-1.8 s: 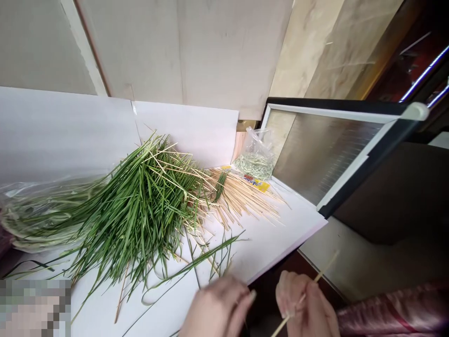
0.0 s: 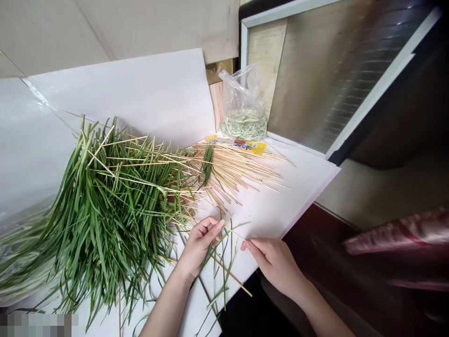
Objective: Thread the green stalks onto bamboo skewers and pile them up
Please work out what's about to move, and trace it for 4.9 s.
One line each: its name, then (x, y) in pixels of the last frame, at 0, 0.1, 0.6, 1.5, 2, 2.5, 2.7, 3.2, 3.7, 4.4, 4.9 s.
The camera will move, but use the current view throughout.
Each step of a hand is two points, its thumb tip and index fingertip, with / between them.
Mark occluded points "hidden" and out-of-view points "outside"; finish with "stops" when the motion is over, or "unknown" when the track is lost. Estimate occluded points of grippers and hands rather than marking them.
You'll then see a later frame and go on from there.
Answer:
bamboo skewer: (243, 239) (243, 239) (245, 239) (248, 240) (245, 241) (264, 225) (259, 227) (252, 235) stops
thin green stalk: (209, 257) (209, 258) (210, 258) (213, 261) (227, 270) (230, 258) stops
left hand: (224, 223)/(218, 233) (224, 223)/(219, 234) (226, 225)/(220, 234) (232, 231)/(227, 234) (245, 241)/(242, 246) (236, 236)/(236, 232) (236, 239)/(234, 240) (237, 218)/(235, 221) stops
right hand: (250, 240)/(244, 255) (249, 241)/(244, 255) (250, 241)/(246, 257) (251, 241)/(250, 259) (249, 242)/(247, 259) (266, 231)/(261, 241) (265, 232)/(261, 244) (254, 238)/(252, 254) stops

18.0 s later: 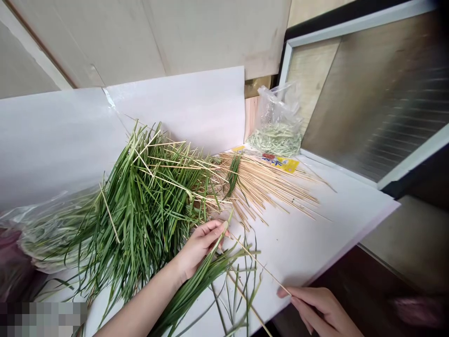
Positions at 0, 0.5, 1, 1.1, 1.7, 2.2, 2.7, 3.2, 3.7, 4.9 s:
long green stalk: (197, 270) (198, 272) (199, 273) (199, 274) (202, 283) (219, 316) (221, 310) (218, 311) stops
left hand: (228, 224)/(226, 236) (230, 226)/(226, 240) (232, 229)/(228, 243) (232, 229)/(228, 242) (237, 235)/(230, 247) (268, 266)/(260, 276) (238, 245)/(238, 252) (237, 240)/(234, 246) (232, 225)/(230, 230) (236, 229)/(230, 236)

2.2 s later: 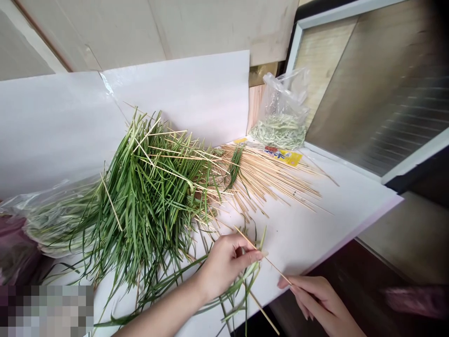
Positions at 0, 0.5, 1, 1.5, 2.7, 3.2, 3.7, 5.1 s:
green stalk with pale end: hidden hidden (201, 267) (205, 260) (207, 265) (209, 268) (220, 281) (221, 286)
left hand: (268, 255)/(259, 264) (239, 234)/(238, 241) (238, 230)/(234, 236) (233, 215)/(231, 221) (237, 219)/(231, 226) (238, 224)/(232, 226) (261, 249)/(250, 253) (231, 217)/(230, 216)

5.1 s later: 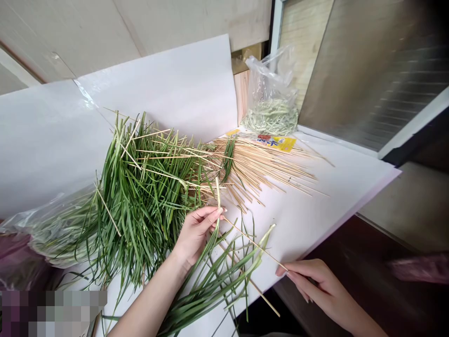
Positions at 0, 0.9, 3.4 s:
bamboo skewer: (255, 244) (265, 246) (286, 228)
long green stalk: (221, 292) (230, 295) (254, 287)
green stalk with pale end: (221, 278) (229, 282) (253, 278)
green stalk with pale end: (201, 259) (208, 273) (253, 271)
left hand: (223, 212)/(223, 211) (231, 215)/(231, 220) (238, 250)/(238, 237)
right hand: (288, 269)/(277, 279) (296, 272)/(283, 269) (312, 264)/(302, 266)

